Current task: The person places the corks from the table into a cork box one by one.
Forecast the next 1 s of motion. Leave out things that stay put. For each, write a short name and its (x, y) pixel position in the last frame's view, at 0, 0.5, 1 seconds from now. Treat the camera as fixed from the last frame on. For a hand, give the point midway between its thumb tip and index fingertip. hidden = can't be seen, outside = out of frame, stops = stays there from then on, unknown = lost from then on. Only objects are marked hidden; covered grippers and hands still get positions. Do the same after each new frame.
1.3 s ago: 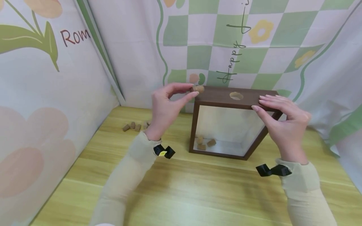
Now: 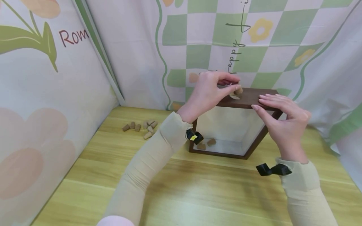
brown cork: (238, 90) (227, 128) (227, 128)
left hand: (247, 84) (249, 85) (234, 75)

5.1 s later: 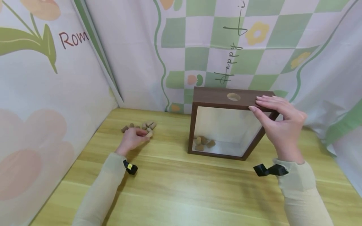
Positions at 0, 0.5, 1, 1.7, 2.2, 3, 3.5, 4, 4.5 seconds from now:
pale beige cork: (149, 135) (152, 130) (159, 127) (172, 118) (176, 109) (190, 91) (218, 84) (236, 84) (235, 92)
left hand: (156, 136) (160, 132) (166, 126) (177, 120) (181, 110) (194, 91) (222, 82) (239, 82) (241, 86)

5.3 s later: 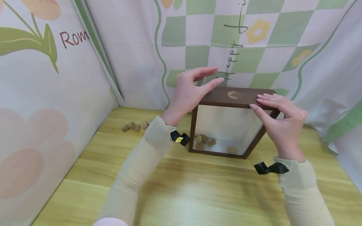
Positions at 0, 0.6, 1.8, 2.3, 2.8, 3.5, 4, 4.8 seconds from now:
brown cork: (126, 128) (126, 128) (126, 128) (126, 128) (126, 128) (126, 128) (126, 127) (126, 121)
left hand: (228, 75) (186, 77) (138, 120) (127, 126) (130, 127) (132, 128) (131, 127) (132, 121)

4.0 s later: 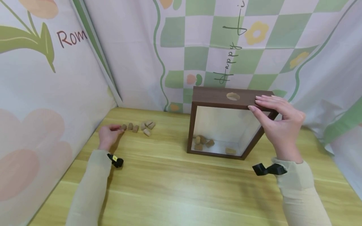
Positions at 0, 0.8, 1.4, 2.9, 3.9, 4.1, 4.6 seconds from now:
brown cork: (124, 127) (125, 121) (137, 115) (170, 96) (213, 91) (221, 86) (238, 88)
left hand: (129, 128) (130, 121) (142, 114) (173, 96) (215, 90) (224, 85) (242, 84)

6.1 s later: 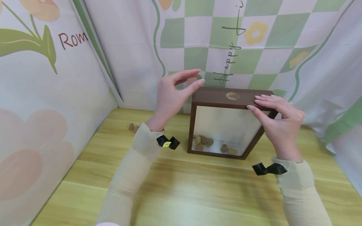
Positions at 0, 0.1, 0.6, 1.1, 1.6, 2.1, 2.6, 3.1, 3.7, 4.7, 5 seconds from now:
brown cork: (131, 127) (131, 127) (131, 127) (131, 127) (131, 127) (131, 127) (131, 127) (131, 127) (131, 126) (130, 121) (132, 119)
left hand: (209, 76) (201, 77) (166, 83) (148, 98) (139, 114) (138, 123) (138, 125) (139, 125) (139, 126) (138, 122) (140, 119)

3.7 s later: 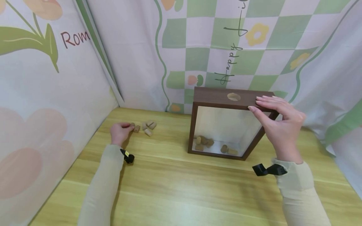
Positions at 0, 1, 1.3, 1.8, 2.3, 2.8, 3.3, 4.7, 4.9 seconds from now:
brown cork: (132, 126) (132, 121) (134, 118) (139, 108) (151, 100) (165, 93) (185, 90) (235, 90) (233, 95)
left hand: (139, 125) (138, 122) (141, 118) (146, 108) (156, 100) (170, 94) (190, 91) (242, 85) (243, 86)

